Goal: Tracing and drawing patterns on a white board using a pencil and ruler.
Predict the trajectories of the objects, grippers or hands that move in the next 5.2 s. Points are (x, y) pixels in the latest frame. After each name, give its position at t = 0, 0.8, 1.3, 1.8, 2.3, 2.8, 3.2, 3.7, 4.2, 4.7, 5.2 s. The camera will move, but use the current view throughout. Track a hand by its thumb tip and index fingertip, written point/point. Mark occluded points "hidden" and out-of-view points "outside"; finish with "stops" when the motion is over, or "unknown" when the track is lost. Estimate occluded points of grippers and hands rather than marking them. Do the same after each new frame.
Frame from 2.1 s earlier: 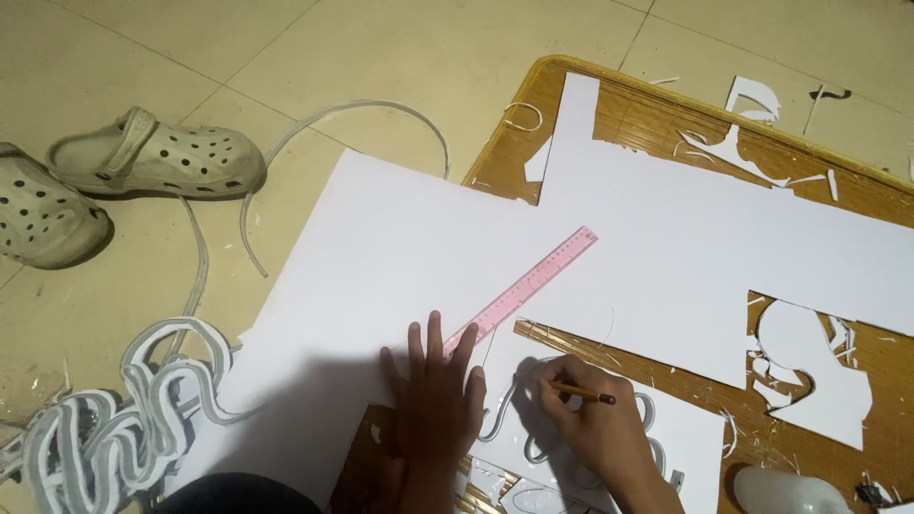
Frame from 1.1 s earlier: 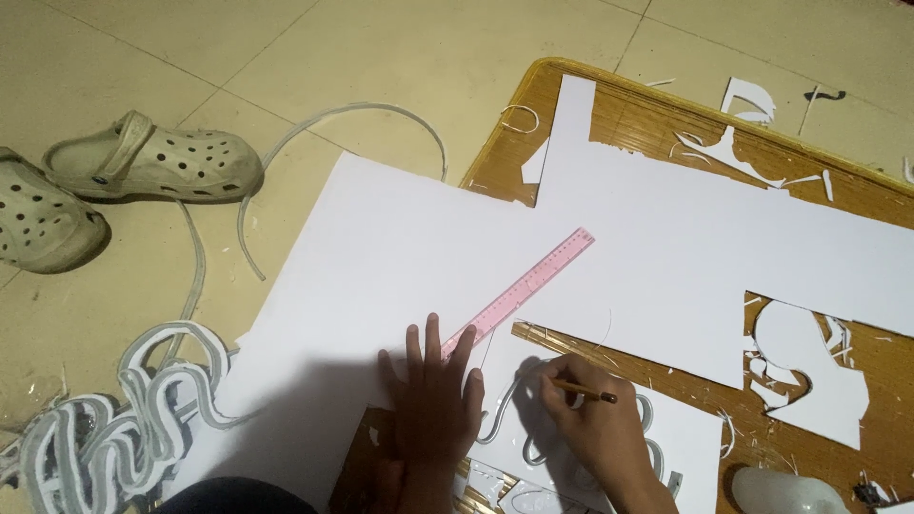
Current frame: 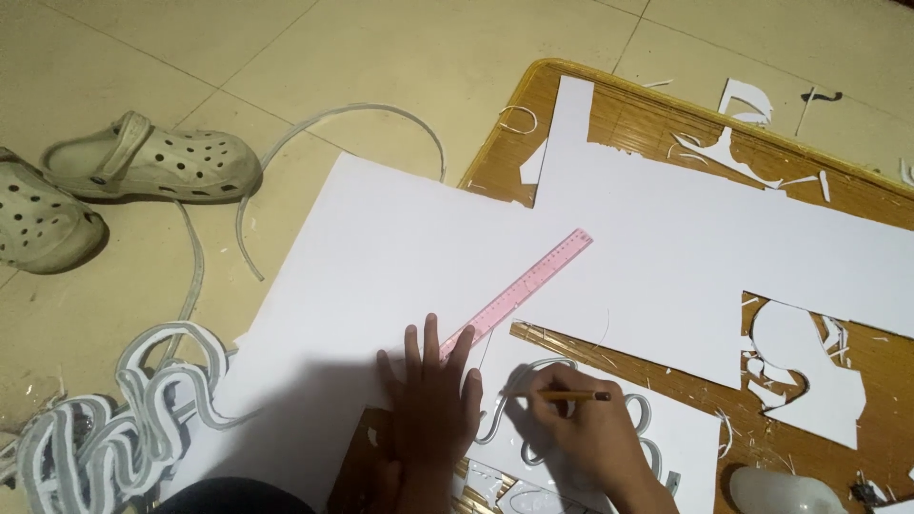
yellow pencil: (560, 395) (560, 397) (551, 405) (570, 391) (576, 389) (572, 386) (576, 386) (590, 383) (601, 375) (596, 380) (603, 382)
right hand: (535, 407)/(530, 409) (534, 405)/(533, 408) (523, 416)/(523, 420) (543, 397)/(538, 390) (547, 392)/(543, 390) (541, 389)/(540, 388) (546, 387)/(547, 382) (552, 378)/(555, 376) (571, 372)/(572, 371) (562, 368)/(567, 376) (572, 374)/(575, 374)

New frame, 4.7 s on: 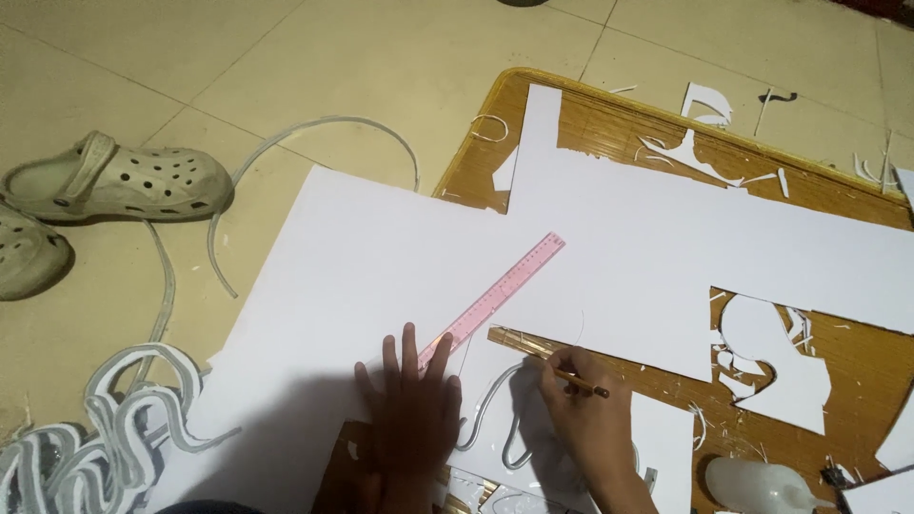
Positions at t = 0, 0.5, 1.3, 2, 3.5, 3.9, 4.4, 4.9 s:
yellow pencil: (573, 378) (580, 381) (588, 378) (571, 387) (553, 389) (550, 392) (536, 402) (537, 401)
right hand: (539, 369)/(545, 376) (550, 375)/(554, 374) (560, 373)/(561, 372) (540, 380)/(541, 376) (529, 392)/(525, 395) (527, 395)/(525, 396) (515, 411)/(511, 413) (516, 409)/(511, 412)

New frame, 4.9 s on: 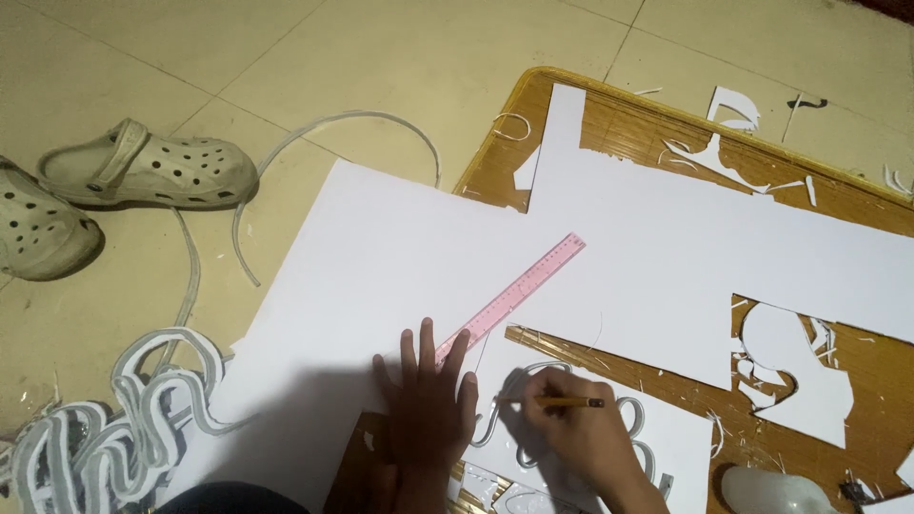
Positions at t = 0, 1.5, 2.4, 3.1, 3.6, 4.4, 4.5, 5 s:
yellow pencil: (551, 401) (547, 408) (543, 414) (548, 415) (646, 464) (622, 388) (616, 372) (610, 372)
small white board with grey cursive lettering: (570, 428) (570, 428) (570, 428) (570, 428) (550, 436) (537, 451) (535, 448) (553, 451)
left hand: (470, 380)/(461, 334) (472, 380)/(462, 334) (472, 380)/(462, 334) (472, 378)/(462, 331) (474, 380)/(476, 344) (493, 395)/(482, 390) (491, 398)/(481, 392) (508, 400)/(497, 389)
right hand: (530, 408)/(525, 410) (526, 419)/(521, 418) (524, 428)/(520, 432) (527, 429)/(520, 438) (600, 465)/(629, 455) (605, 402)/(599, 412) (599, 382)/(597, 395) (595, 398)/(595, 399)

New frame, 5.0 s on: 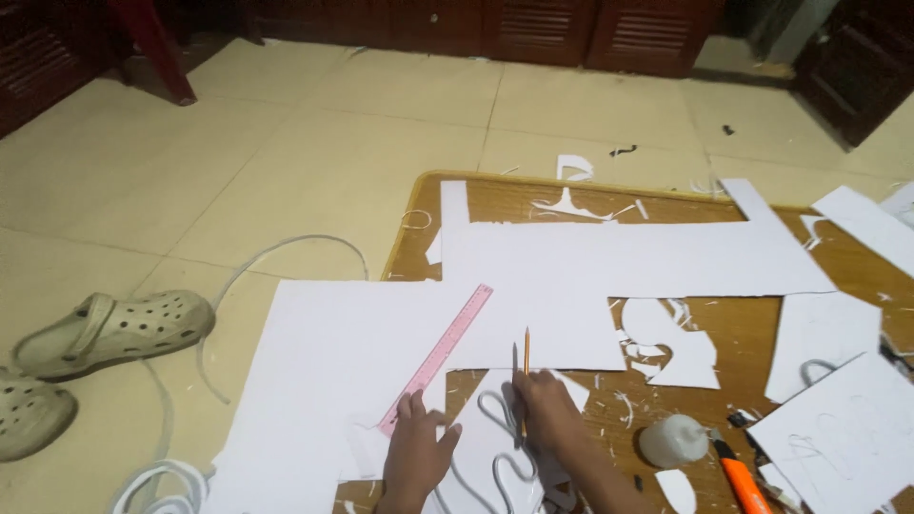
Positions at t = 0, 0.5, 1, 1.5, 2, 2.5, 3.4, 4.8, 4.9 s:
yellow pencil: (526, 380) (544, 390) (561, 408) (583, 376) (601, 451) (563, 443) (597, 452) (523, 501) (511, 489)
small white board with grey cursive lettering: (496, 457) (524, 466) (524, 465) (465, 419) (433, 453) (412, 450) (443, 479) (394, 495) (388, 494)
left hand: (455, 431)/(446, 427) (476, 448)/(475, 455) (483, 458)/(479, 451) (412, 428)/(416, 423) (454, 496)/(416, 432) (458, 509)/(410, 426) (314, 484)/(359, 465) (351, 485)/(301, 473) (359, 490)/(311, 468)
right hand: (522, 405)/(521, 406) (544, 424)/(541, 416) (559, 434)/(557, 434) (549, 396)/(559, 403) (575, 458)/(567, 456) (545, 438)/(534, 446) (567, 499)/outside (482, 432)/(577, 403) (506, 492)/(574, 392)

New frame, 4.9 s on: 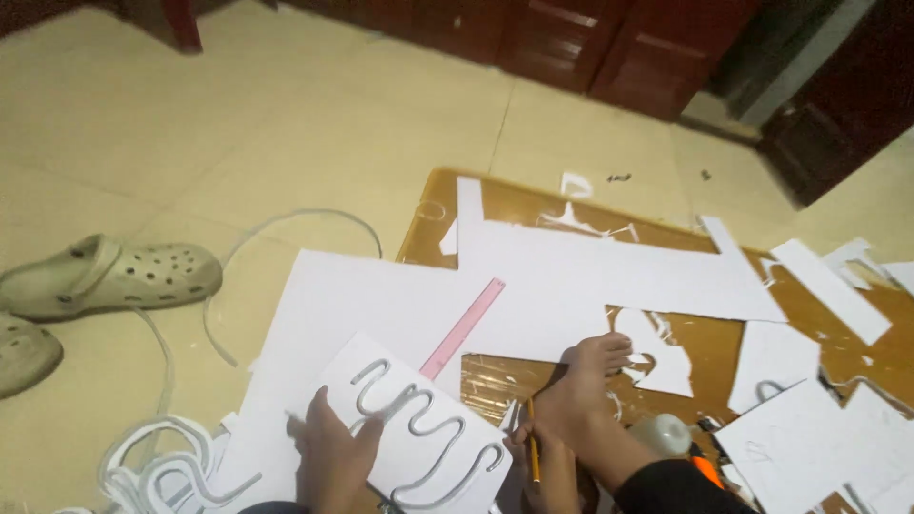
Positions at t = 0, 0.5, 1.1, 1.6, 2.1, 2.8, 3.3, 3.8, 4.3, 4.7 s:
yellow pencil: (533, 440) (561, 450) (558, 451) (551, 446) (544, 440) (544, 440) (547, 434) (558, 458) (554, 506) (548, 498)
small white board with grey cursive lettering: (410, 431) (399, 416) (402, 414) (400, 418) (397, 414) (399, 416) (399, 421) (420, 417) (443, 403) (438, 405)
left hand: (374, 423)/(321, 395) (450, 482)/(426, 395) (458, 480)/(429, 391) (465, 485)/(428, 393) (468, 483)/(426, 388) (467, 481)/(426, 390) (468, 485)/(422, 392) (454, 497)/(442, 385) (427, 488)/(476, 391) (446, 490)/(469, 391)
right hand: (528, 442)/(610, 353) (551, 406)/(630, 357) (556, 406)/(638, 350) (559, 410)/(641, 347) (523, 455)/(520, 453) (523, 456)/(523, 452) (529, 453)/(531, 451) (534, 472)/(532, 464) (569, 417)/(620, 337) (561, 417)/(612, 335)

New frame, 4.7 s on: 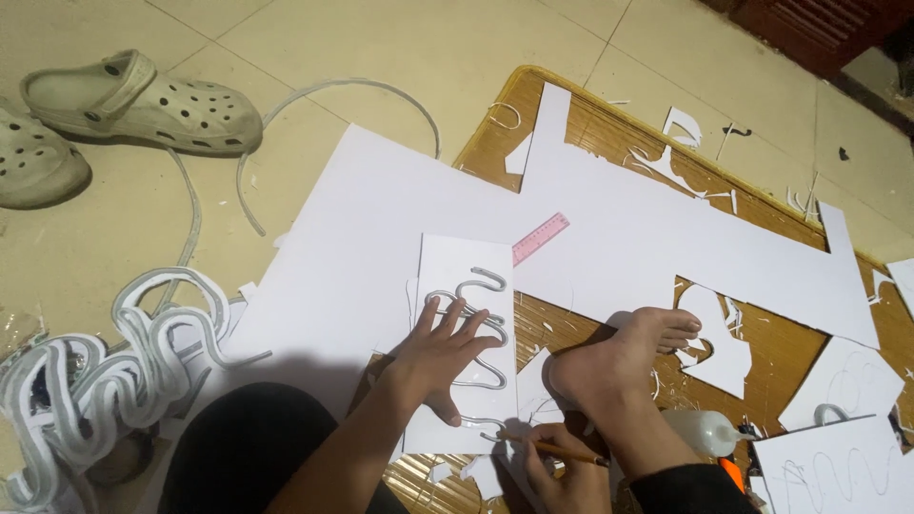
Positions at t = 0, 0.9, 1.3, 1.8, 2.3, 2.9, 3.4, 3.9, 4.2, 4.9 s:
yellow pencil: (557, 450) (564, 427) (531, 439) (484, 446) (493, 411) (476, 392) (480, 397) (479, 401) (481, 408) (523, 431)
small white board with grey cursive lettering: (463, 344) (462, 342) (474, 342) stops
left hand: (456, 422)/(494, 339) (440, 421)/(496, 341) (433, 402)/(499, 341) (434, 351)/(447, 294) (419, 343)/(448, 299) (416, 346)/(448, 300) (417, 346)/(447, 302) (417, 347)/(445, 302) (415, 347)/(445, 303) (426, 330)/(444, 297)
right hand: (586, 380)/(656, 315) (584, 366)/(657, 335) (576, 374)/(650, 316) (573, 376)/(655, 326) (567, 376)/(645, 320) (542, 359)/(652, 326) (552, 384)/(646, 324) (542, 365)/(645, 331) (550, 378)/(643, 329) (562, 369)/(639, 316)

